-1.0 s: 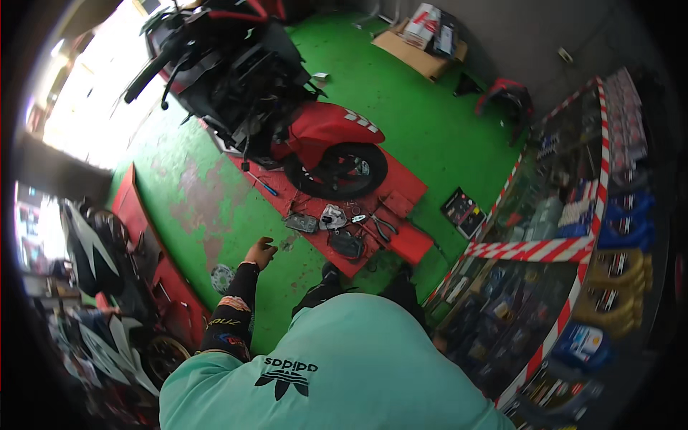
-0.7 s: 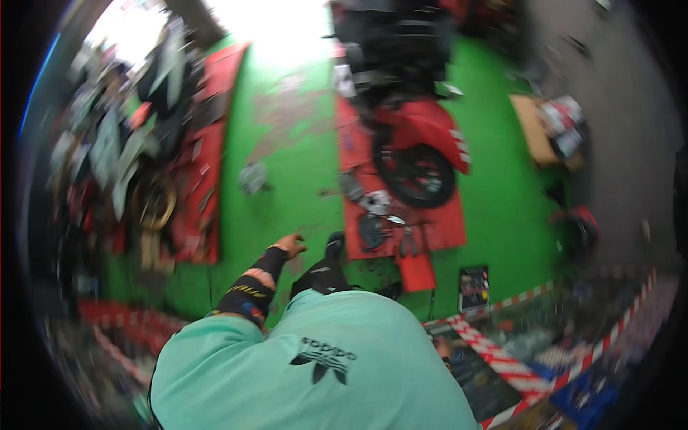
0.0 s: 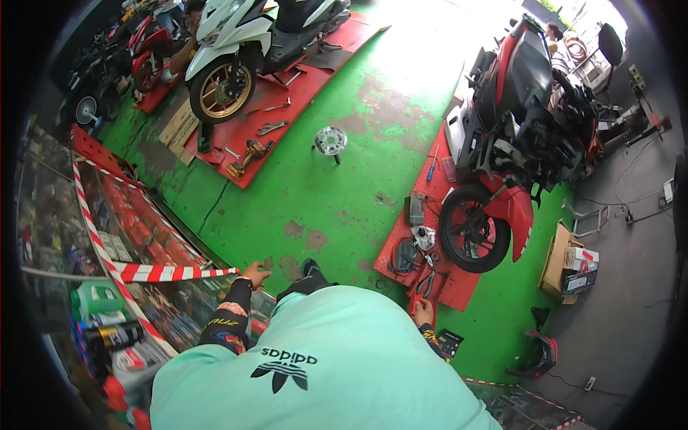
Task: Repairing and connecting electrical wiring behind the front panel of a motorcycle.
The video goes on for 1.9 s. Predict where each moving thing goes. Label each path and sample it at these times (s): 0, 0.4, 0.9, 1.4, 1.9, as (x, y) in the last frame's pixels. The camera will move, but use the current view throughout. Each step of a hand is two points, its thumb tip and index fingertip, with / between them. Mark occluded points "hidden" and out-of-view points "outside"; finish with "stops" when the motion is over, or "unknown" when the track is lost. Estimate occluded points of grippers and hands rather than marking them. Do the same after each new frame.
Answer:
left hand: (272, 273)/(263, 266) (212, 247)/(203, 244) (196, 252)/(192, 255) (176, 243)/(177, 248) (133, 176)/(133, 179)
right hand: (418, 301)/(421, 298) (388, 270)/(389, 270) (336, 198)/(338, 202) (224, 123)/(227, 128) (213, 157)/(217, 163)

